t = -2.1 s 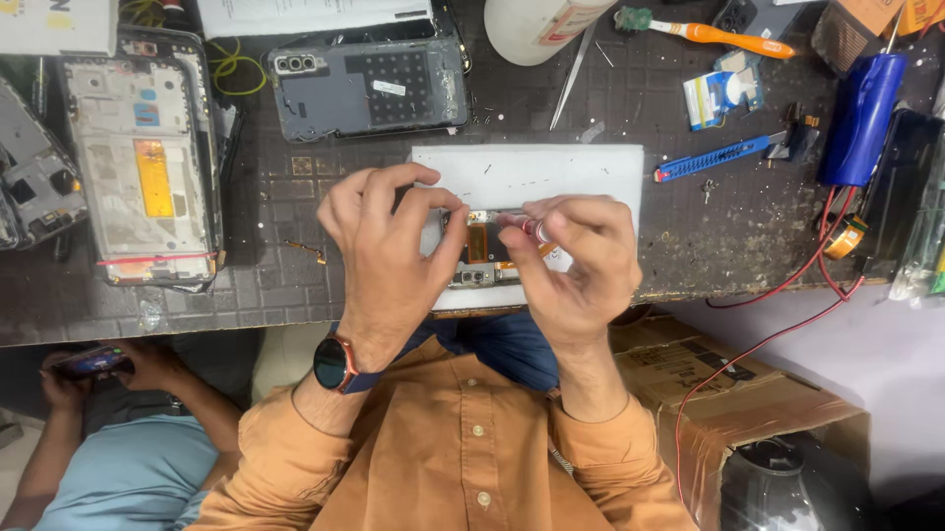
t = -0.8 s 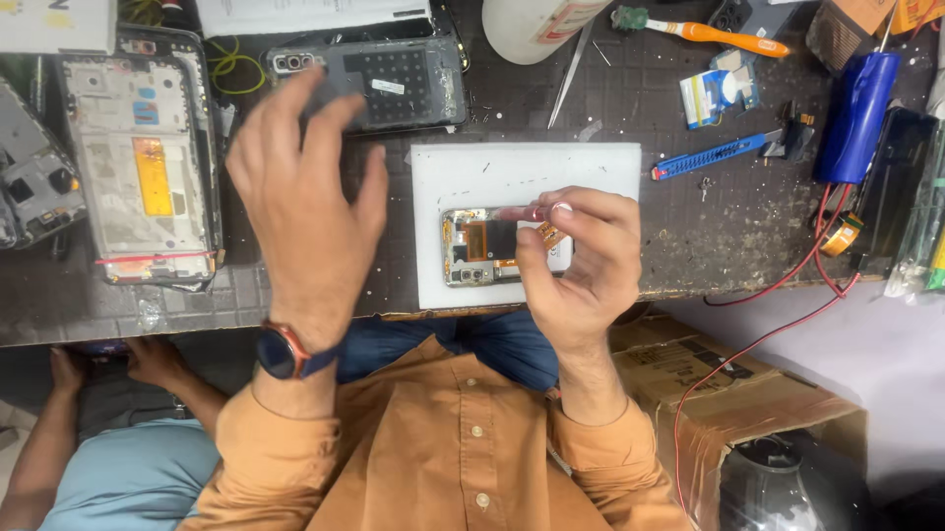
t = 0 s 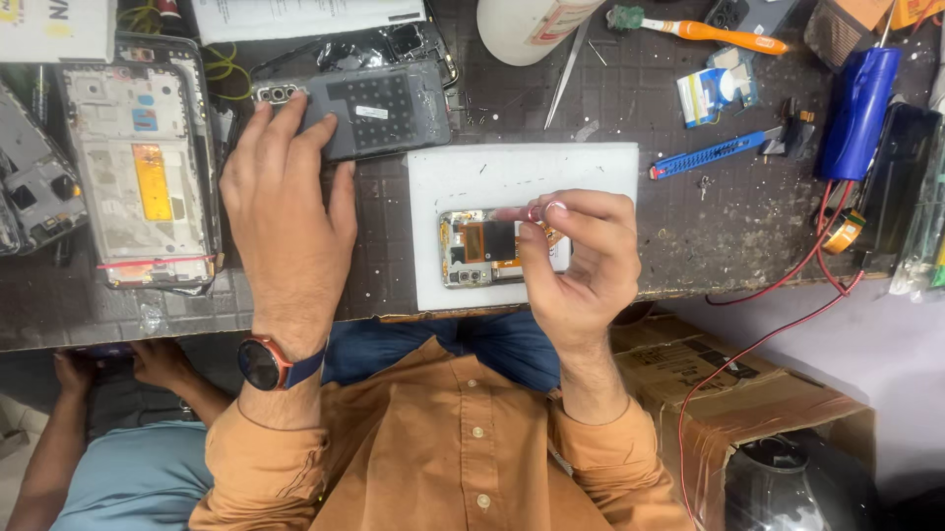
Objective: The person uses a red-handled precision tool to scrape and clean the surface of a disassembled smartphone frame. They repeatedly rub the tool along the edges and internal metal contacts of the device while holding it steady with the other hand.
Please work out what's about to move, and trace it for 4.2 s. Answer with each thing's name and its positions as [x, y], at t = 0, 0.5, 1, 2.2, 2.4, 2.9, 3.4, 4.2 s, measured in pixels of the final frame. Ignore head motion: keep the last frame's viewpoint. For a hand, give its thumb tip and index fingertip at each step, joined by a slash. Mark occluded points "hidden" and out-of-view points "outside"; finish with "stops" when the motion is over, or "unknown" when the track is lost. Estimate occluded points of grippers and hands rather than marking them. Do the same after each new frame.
left hand: [343, 167]/[323, 126] [348, 177]/[329, 146] [413, 227]/[420, 208] [423, 238]/[436, 221] stops

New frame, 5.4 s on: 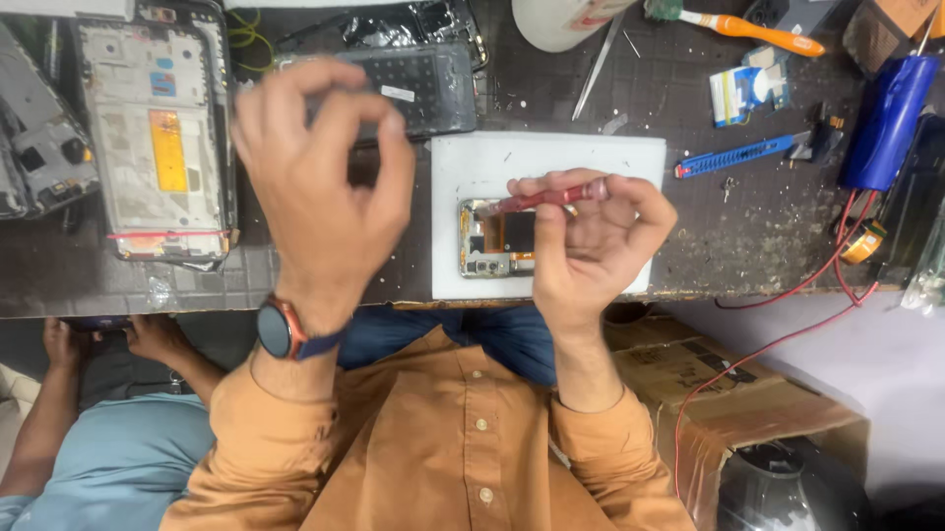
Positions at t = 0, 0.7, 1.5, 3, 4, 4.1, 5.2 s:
red precision screwdriver: [546, 198] [531, 200] [451, 217] [470, 202] [484, 202] [490, 198] [493, 199]
left hand: [392, 128]/[382, 128] [393, 90]/[388, 78] [480, 281]/[456, 194] [489, 284]/[466, 196] stops
right hand: [545, 202]/[605, 189] [525, 206]/[584, 185] [453, 221]/[462, 209] [458, 216]/[483, 194] [473, 203]/[498, 186] [491, 205]/[510, 190] [482, 205]/[508, 184]

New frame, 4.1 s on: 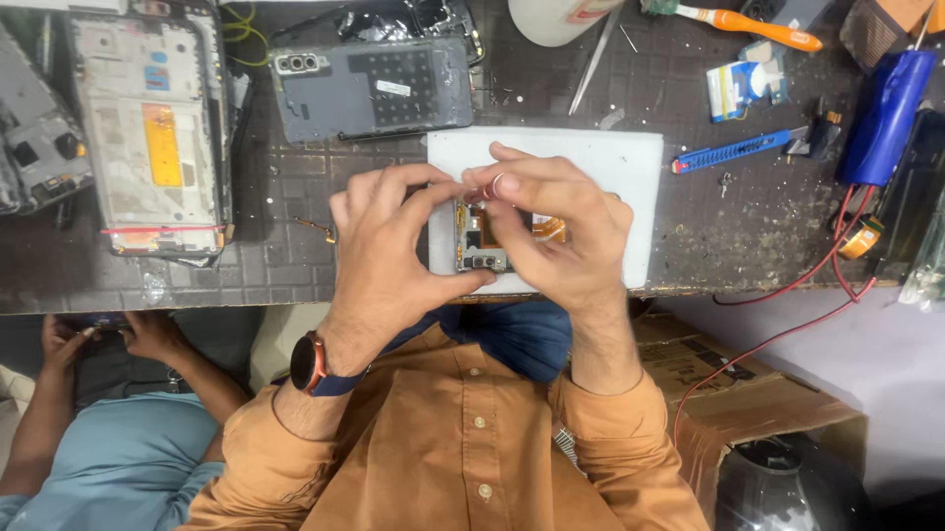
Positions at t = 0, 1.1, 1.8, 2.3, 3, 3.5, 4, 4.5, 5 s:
red precision screwdriver: [487, 190] [490, 191] [492, 185] [493, 190] [497, 188] [500, 196] [505, 186] [550, 175] [557, 198]
left hand: [488, 280]/[464, 191] [488, 279]/[467, 192] [488, 281]/[464, 192] [487, 279]/[463, 192] [488, 279]/[465, 192] [490, 279]/[466, 192] [487, 280]/[467, 195] [481, 254]/[459, 191] [471, 240]/[463, 236]
right hand: [489, 198]/[508, 181] [479, 197]/[505, 176] [490, 192]/[514, 177] [498, 201]/[521, 185] [502, 196]/[524, 179] [486, 209]/[524, 186] [492, 195]/[532, 173] [564, 168]/[617, 149] [585, 188]/[629, 167]

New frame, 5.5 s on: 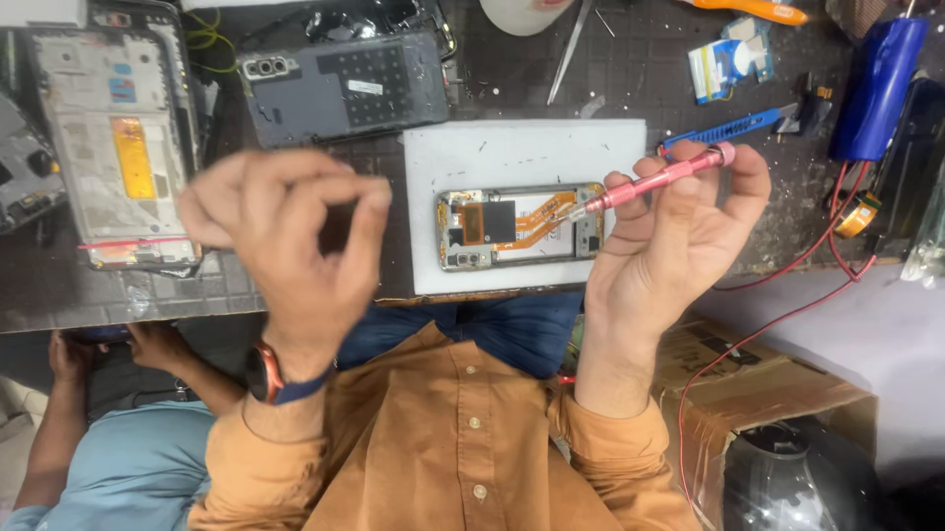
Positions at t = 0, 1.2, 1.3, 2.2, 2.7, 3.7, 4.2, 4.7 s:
red precision screwdriver: [647, 184] [562, 245] [561, 247] [560, 243] [560, 243] [522, 297] [531, 298] [546, 292]
left hand: [386, 189]/[370, 202] [397, 200]/[386, 205] [408, 217]/[398, 214] [426, 247]/[423, 234] [471, 287]/[459, 256] [470, 284]/[452, 251] [468, 285]/[451, 247] [470, 281]/[450, 240]
right hand: [689, 175]/[725, 158] [557, 249]/[619, 218] [555, 251]/[616, 219] [556, 245]/[616, 202] [555, 243]/[612, 203] [515, 285]/[529, 298] [524, 297]/[564, 291] [541, 293]/[586, 284]

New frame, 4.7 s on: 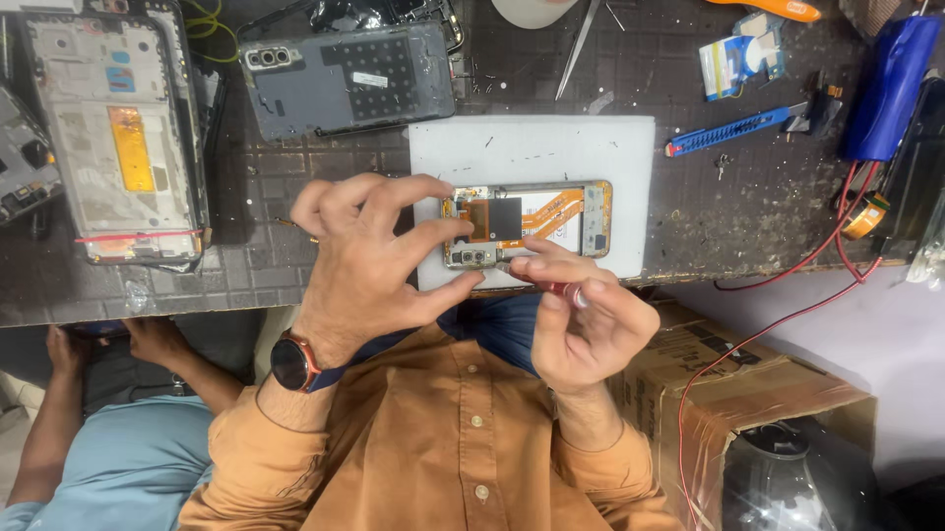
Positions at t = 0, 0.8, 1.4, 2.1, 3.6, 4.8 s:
red precision screwdriver: [555, 288] [568, 268] [576, 252] [685, 262] [670, 288] [630, 280]
left hand: [477, 274]/[458, 233] [482, 280]/[463, 240] [455, 257]/[456, 259] [356, 106]/[363, 95] [522, 248]/[512, 238] [532, 258]/[520, 225]
right hand: [550, 289]/[597, 280] [577, 272]/[629, 261] [594, 253]/[653, 224] [686, 264]/[728, 228] [625, 269]/[741, 292] [631, 274]/[653, 261]

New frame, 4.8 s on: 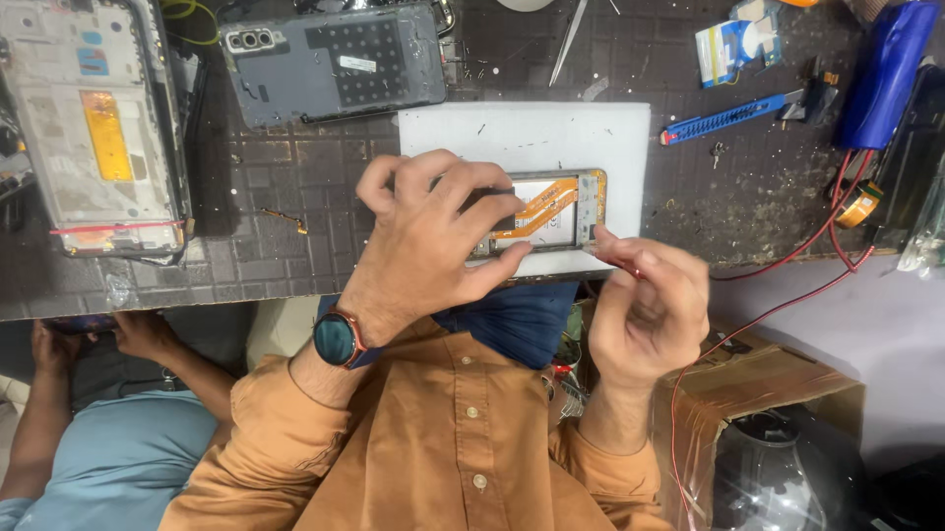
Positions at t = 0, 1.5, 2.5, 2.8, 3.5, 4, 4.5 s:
red precision screwdriver: [623, 265] [646, 271] [649, 271] [709, 267] [583, 257] [552, 247] [602, 229]
right hand: [624, 260]/[646, 246] [626, 253]/[709, 278] [627, 259]/[702, 285] [692, 264]/[788, 267] [579, 260]/[594, 250] [600, 263]/[587, 241] [607, 244]/[619, 229]

